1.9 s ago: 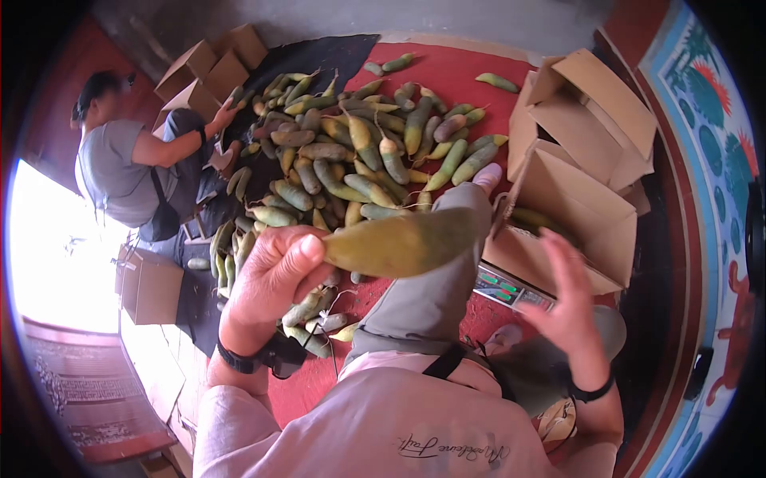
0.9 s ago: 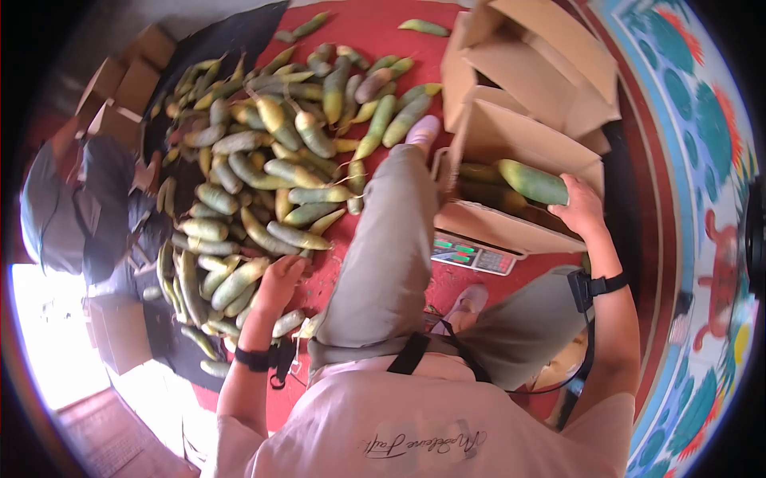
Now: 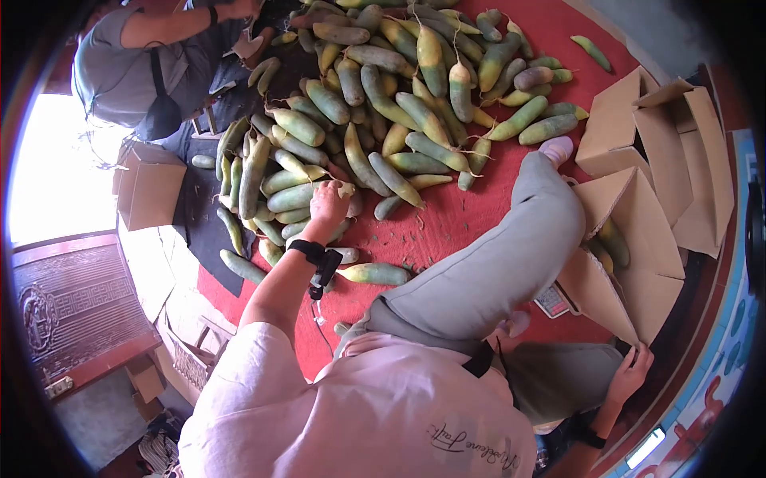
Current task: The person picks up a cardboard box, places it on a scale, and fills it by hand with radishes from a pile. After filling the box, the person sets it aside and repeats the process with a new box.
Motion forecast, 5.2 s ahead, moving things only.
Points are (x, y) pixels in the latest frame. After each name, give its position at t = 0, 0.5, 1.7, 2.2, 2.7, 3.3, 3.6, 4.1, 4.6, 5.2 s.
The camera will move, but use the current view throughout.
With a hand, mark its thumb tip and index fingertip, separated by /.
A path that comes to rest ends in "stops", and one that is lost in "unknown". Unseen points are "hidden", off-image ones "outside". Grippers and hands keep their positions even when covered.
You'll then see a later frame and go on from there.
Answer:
large thick green radish: (302, 196) (302, 196) (329, 210) (371, 243) (382, 248) (372, 243) (358, 180) (543, 348) (667, 309) (613, 252)
left hand: (346, 198)/(340, 187) (337, 199)/(340, 186) (323, 205)/(305, 187) (364, 237)/(355, 221) (386, 255)/(375, 230) (367, 246)/(355, 229) (306, 200)/(300, 184) (490, 309)/(503, 274) (547, 255)/(555, 265) (546, 252)/(550, 268)
right hand: (637, 350)/(643, 342) (637, 350)/(644, 343) (637, 354)/(644, 347) (636, 363)/(642, 357) (636, 363)/(641, 357) (636, 366)/(640, 360) (639, 367)/(646, 360) (571, 381)/(606, 383) (656, 350)/(685, 335) (633, 283)/(641, 267)

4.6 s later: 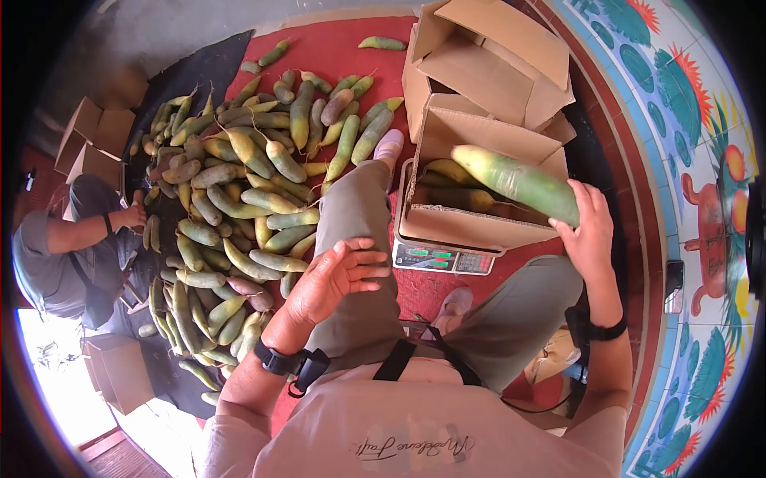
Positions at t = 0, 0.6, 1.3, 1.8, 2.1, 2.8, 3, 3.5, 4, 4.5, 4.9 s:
large thick green radish: (517, 184) (461, 187) (464, 194) stops
long green radish with yellow tip: (225, 313) (225, 313) (225, 313) (225, 313) (225, 313) (227, 319) (224, 321) (247, 304) (251, 247) (400, 303) (470, 230)
left hand: (338, 241)/(373, 241) (345, 239)/(374, 246) (246, 297)/(252, 297) (262, 342)/(258, 338) (251, 316)/(243, 309) (251, 308)/(249, 311) (243, 311)/(242, 315) (206, 294)/(221, 300) (151, 277)/(167, 301) (276, 262)/(289, 303) (277, 248)/(321, 236)
right hand: (559, 221)/(574, 183) (507, 192)/(503, 174) (571, 250)/(571, 238) (559, 250)/(561, 239) (560, 250)/(561, 239) (558, 248)/(558, 238) (557, 247)/(558, 238) (562, 251)/(563, 240) (524, 255)/(529, 233) (455, 328)/(467, 282) (535, 252)/(534, 230)

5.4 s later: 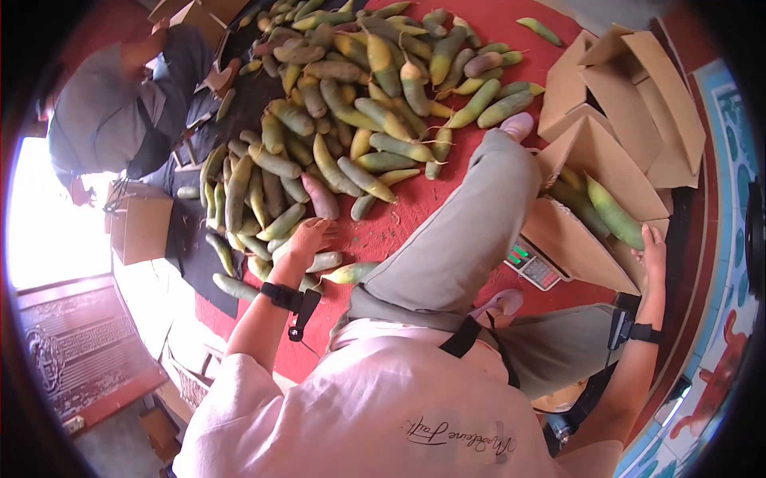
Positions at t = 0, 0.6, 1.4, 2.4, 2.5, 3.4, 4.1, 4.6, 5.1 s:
short pale green radish: (288, 247) (288, 247) (298, 227) (314, 211) (317, 198) (336, 152) stops
left hand: (327, 219)/(335, 224) (313, 268)/(316, 266) (320, 241)/(311, 231) (286, 192)/(294, 206) (288, 181)/(298, 194) (309, 205)/(319, 208) (338, 284)/(337, 276) (343, 276)/(332, 271) (337, 290)/(331, 290)
right hand: (643, 225)/(641, 227) (646, 258)/(649, 249) (634, 303)/(640, 294) (635, 304)/(640, 296) (635, 306)/(640, 297) (635, 316)/(640, 310) (631, 308)/(635, 302) (630, 302)/(634, 296) (629, 301)/(632, 296)

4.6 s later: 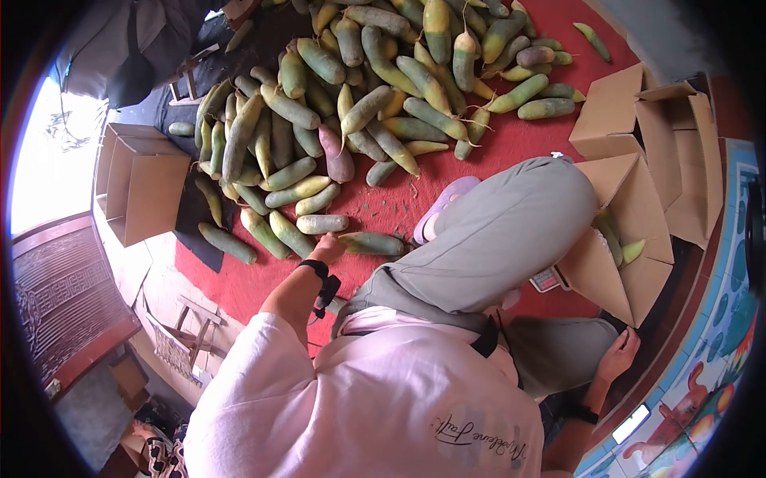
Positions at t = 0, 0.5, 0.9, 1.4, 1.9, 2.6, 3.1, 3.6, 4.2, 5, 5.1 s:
plump dark green and yellow radish: (371, 244) (374, 246) (381, 238) (386, 199) (629, 252) (600, 366) (652, 335) (641, 253) (619, 216) stops
left hand: (347, 244)/(334, 235) (336, 257)/(328, 255) (350, 253)/(340, 255) (366, 190)/(356, 210) (560, 262)/(511, 290) (630, 347)/(600, 373) (618, 246)/(607, 227) (595, 223)/(597, 235) (573, 216)/(581, 230) (358, 140)/(353, 136) (360, 140)/(356, 138)
right hand: (627, 333)/(630, 328) (626, 332)/(629, 328) (628, 330)/(632, 325) (628, 342)/(632, 337) (640, 347)/(651, 336) (602, 397)/(606, 351) (652, 381)/(654, 366) (659, 277)/(660, 272) (640, 285)/(644, 275) (624, 338)/(628, 332) (623, 337)/(627, 331)

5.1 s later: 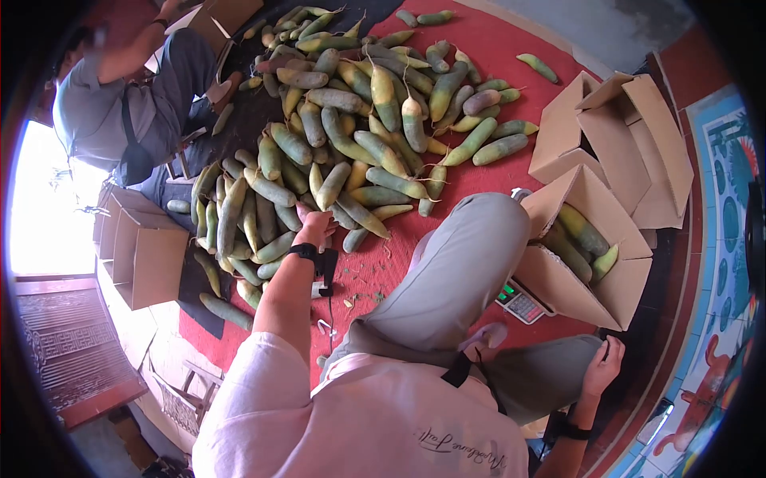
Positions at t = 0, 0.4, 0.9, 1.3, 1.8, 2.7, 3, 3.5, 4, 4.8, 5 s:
short pale green radish: (333, 185) (334, 201) (336, 212) (388, 202) (567, 323) (627, 296) (588, 288) stops
left hand: (331, 212)/(328, 211) (317, 216)/(316, 223) (320, 204)/(315, 215) (354, 190)/(348, 209) (574, 334)/(556, 337) (526, 244)/(533, 247) (531, 246)/(539, 247) (538, 249)/(543, 255) (546, 254)/(555, 261) (303, 223)/(318, 224) (293, 266)/(296, 265)
right hand: (607, 343)/(611, 336) (608, 345)/(611, 338) (609, 350)/(612, 344) (610, 356)/(613, 350) (574, 366)/(609, 337) (636, 310)/(652, 297) (619, 291)/(626, 281) (635, 329)/(638, 325) (626, 365)/(630, 358) (627, 342)/(632, 332) (627, 344)/(631, 335)

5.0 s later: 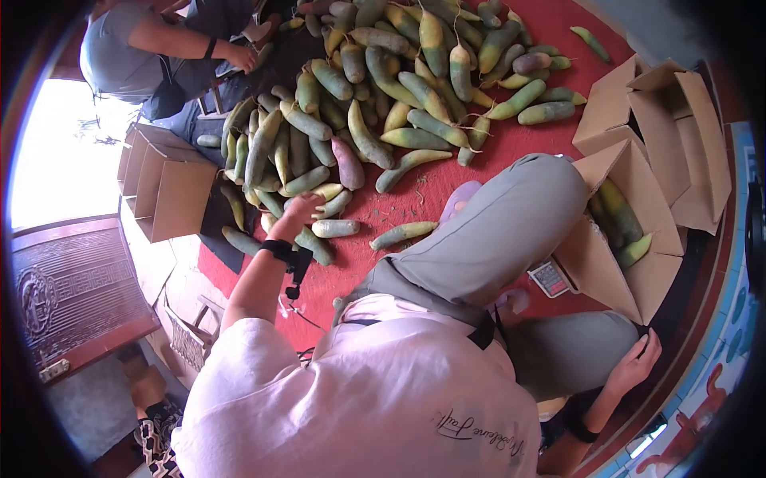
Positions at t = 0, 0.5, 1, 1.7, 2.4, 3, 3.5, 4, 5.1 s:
slender gray-green and yellow radish: (402, 234) (404, 227) (408, 221) (402, 120) (571, 334) (646, 278) (607, 218) stops
left hand: (321, 199)/(325, 199) (379, 246)/(375, 236) (393, 240)/(382, 246) (367, 162)/(372, 181) (547, 348)/(531, 330) (565, 219)/(569, 230) (562, 218)/(569, 230) (561, 230)/(567, 239) (447, 138)/(445, 133)
right hand: (648, 338)/(654, 329) (643, 348)/(649, 340) (644, 340)/(649, 333) (647, 337)/(652, 330) (617, 370)/(611, 350) (675, 303)/(668, 298) (666, 290)/(661, 286) (648, 341)/(655, 335) (646, 342)/(650, 337)

